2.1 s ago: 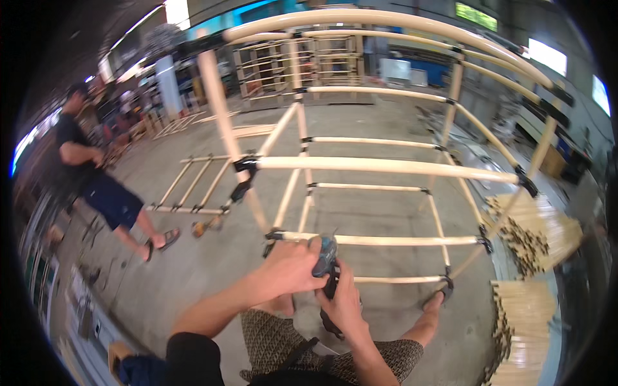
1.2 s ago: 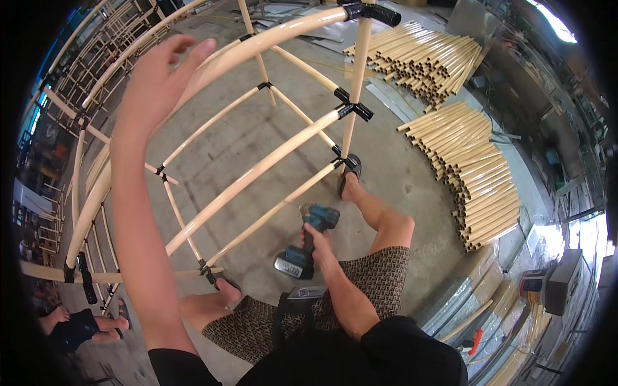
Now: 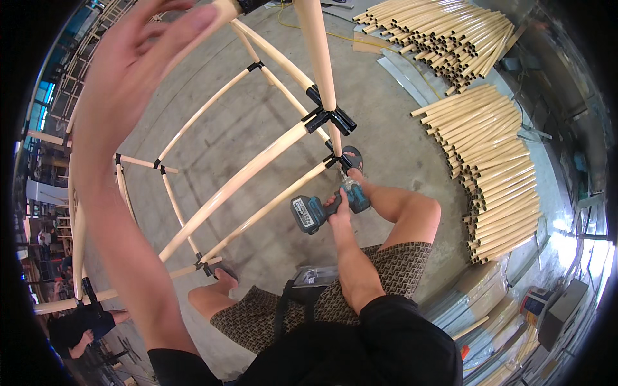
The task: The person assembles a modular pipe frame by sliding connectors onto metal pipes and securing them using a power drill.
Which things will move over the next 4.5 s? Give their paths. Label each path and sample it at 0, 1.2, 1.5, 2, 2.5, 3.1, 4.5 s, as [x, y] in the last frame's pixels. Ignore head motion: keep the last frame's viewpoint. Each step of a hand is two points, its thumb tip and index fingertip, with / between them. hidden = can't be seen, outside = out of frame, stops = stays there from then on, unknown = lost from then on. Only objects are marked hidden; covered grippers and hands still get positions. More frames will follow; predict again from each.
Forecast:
teal and black cordless drill: [335, 204] [340, 207] [341, 208] [341, 209] [337, 207] [338, 206] [347, 214]
left hand: [207, 10]/outside [245, 6]/outside [242, 6]/outside [235, 6]/[213, 0] [228, 9]/[206, 2] [235, 6]/outside [268, 21]/[255, 22]
right hand: [342, 188]/[338, 193] [342, 192]/[342, 195] [342, 193]/[342, 195] [342, 193]/[342, 196] [338, 193]/[338, 196] [339, 191]/[340, 195] [344, 206]/[344, 204]

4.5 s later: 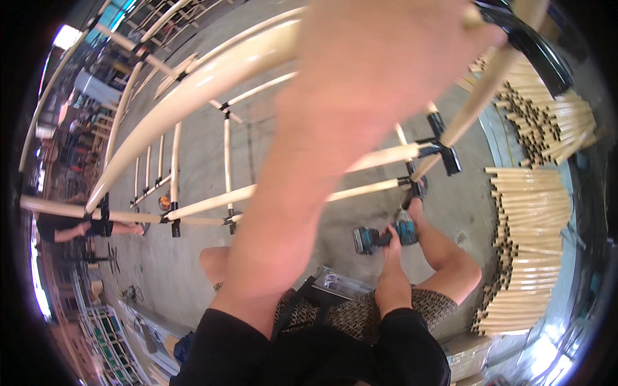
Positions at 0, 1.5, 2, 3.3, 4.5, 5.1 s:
teal and black cordless drill: [389, 234] [265, 251] [266, 248] [267, 249] [268, 248] [268, 244]
left hand: [484, 53]/[458, 38] [256, 255]/[255, 253] [255, 253]/[255, 250] [256, 250]/[261, 254] [251, 248]/[259, 255] [252, 247]/[265, 250]
right hand: [389, 226]/[390, 224] [267, 262]/[261, 245] [269, 259]/[264, 241] [268, 259]/[265, 244] [271, 256]/[267, 241] [263, 251]/[262, 239]

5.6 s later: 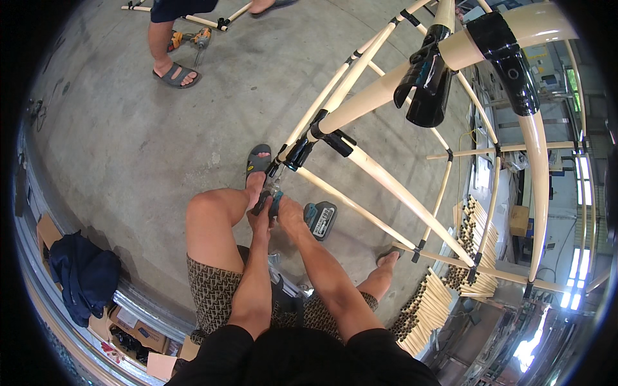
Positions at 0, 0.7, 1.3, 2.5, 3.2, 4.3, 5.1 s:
teal and black cordless drill: [287, 209] [288, 207] [279, 217] [453, 301] [534, 336] [562, 326] [564, 325]
left hand: [272, 199]/[261, 203] [273, 196]/[259, 202] [256, 211]/[253, 222] [562, 296]/[566, 289] [597, 259]/[599, 254] [585, 285]/[591, 279] [592, 283]/[595, 266]
right hand: [280, 214]/[284, 204] [281, 208]/[286, 199] [262, 233]/[266, 223] [443, 308]/[459, 294] [534, 328]/[533, 327] [566, 316]/[566, 315] [568, 314]/[565, 316]

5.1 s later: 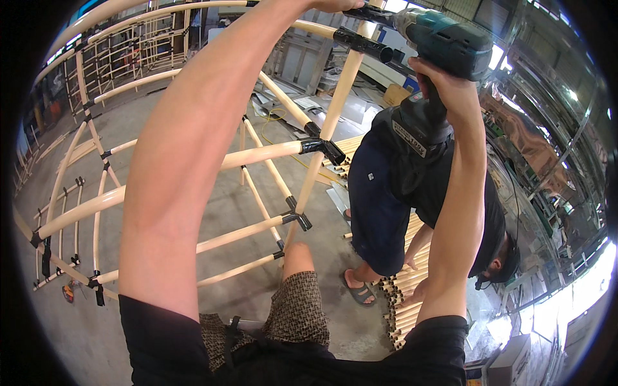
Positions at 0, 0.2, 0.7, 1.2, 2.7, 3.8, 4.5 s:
teal and black cordless drill: [439, 69] [440, 72] [441, 75] [438, 67] [127, 137] hidden hidden
left hand: [359, 1]/outside [362, 3]/outside [366, 6]/[343, 1] [363, 12]/[345, 6] unknown
right hand: [413, 61]/[418, 69] [415, 62]/[419, 70] [418, 67]/[420, 70] [418, 66]/[424, 69] [119, 154]/[126, 142] unknown

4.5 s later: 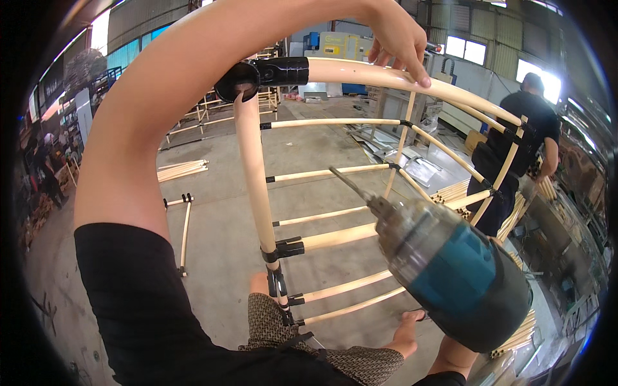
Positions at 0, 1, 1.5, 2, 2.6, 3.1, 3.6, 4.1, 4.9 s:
teal and black cordless drill: [454, 270] [487, 179] [489, 219] [470, 201] [498, 214] [487, 182] [456, 144] [471, 190] [475, 188]
left hand: [430, 86]/[402, 75] [439, 90]/[430, 79] [258, 149]/[263, 140] [456, 92]/[462, 49] [464, 93]/[468, 67] [425, 93]/[424, 82] [424, 90]/[422, 82] [437, 94]/[437, 84] [438, 98]/[439, 87]
right hand: [437, 224]/[446, 205] [438, 201]/[449, 174] [467, 202]/[480, 157] [449, 181]/[464, 124] [467, 178]/[484, 130] [444, 148]/[464, 111] [405, 112]/[429, 84] [426, 152]/[454, 111] [445, 165]/[443, 160]

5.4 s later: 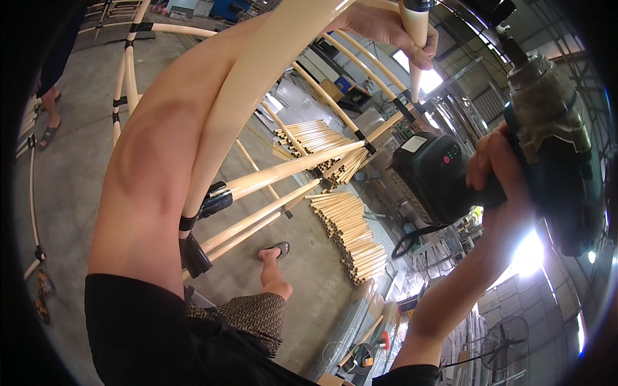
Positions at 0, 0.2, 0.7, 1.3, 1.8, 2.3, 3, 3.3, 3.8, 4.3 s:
teal and black cordless drill: [517, 169] [510, 175] [513, 164] [512, 168] [506, 168] [518, 160] [288, 301] [275, 308] [276, 306] [264, 322]
left hand: [434, 71]/[428, 57] [436, 82]/[431, 67] [430, 72]/[424, 57] [440, 75]/[433, 60] [449, 75]/[442, 59] [451, 71]/[444, 49] [312, 126]/[288, 123] [293, 187]/[273, 184] [290, 186]/[270, 181] [288, 182]/[267, 177]
right hand: [490, 137]/[498, 124] [478, 148]/[487, 137] [482, 139]/[490, 123] [475, 146]/[487, 127] [473, 147]/[483, 130] [493, 131]/[499, 107] [279, 288]/[285, 261] [261, 298]/[266, 271] [254, 292]/[259, 267] [248, 303]/[253, 279]

